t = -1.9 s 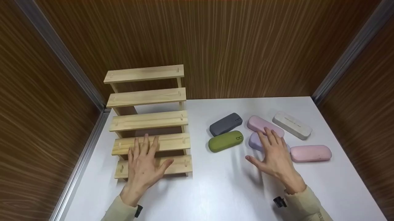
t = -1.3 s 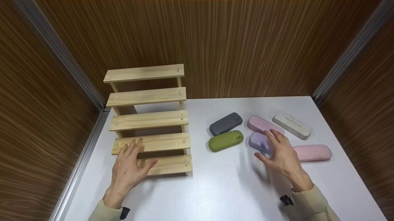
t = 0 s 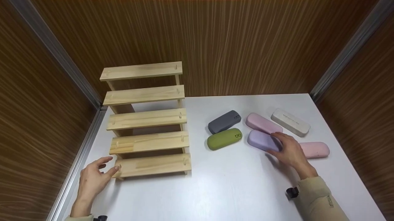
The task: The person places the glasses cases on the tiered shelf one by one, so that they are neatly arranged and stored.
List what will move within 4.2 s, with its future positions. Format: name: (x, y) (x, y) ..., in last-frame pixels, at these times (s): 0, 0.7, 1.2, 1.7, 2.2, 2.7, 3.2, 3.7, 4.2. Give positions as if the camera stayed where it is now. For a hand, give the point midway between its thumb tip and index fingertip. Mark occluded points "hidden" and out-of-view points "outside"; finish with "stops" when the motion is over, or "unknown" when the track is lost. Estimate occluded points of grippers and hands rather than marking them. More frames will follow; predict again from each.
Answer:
lavender glasses case: (265, 142) (266, 141) (266, 142) (266, 141) (266, 140) (265, 136) (261, 131) (255, 126) (252, 121)
right hand: (272, 141) (275, 142) (276, 144) (276, 144) (276, 143) (276, 139) (271, 133) (266, 128) (262, 123)

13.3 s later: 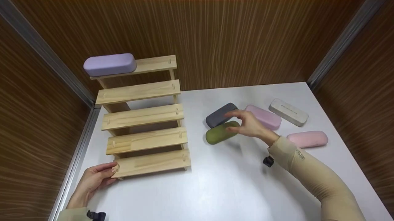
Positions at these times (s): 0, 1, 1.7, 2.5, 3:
olive green glasses case: (223, 132) (222, 132) (220, 134) (221, 130) (221, 121)
right hand: (229, 121) (228, 132) (227, 134) (228, 130) (230, 122)

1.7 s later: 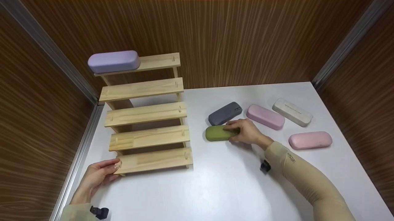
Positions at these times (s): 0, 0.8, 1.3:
olive green glasses case: (223, 133) (224, 129) (224, 120)
right hand: (230, 133) (231, 129) (232, 121)

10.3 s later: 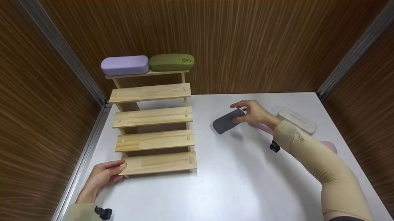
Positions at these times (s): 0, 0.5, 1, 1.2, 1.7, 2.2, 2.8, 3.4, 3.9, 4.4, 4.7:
right hand: (235, 113) (236, 118) (236, 121) (236, 121) (236, 120) (237, 120) (237, 120) (237, 121) (236, 121) (238, 119) (239, 118)

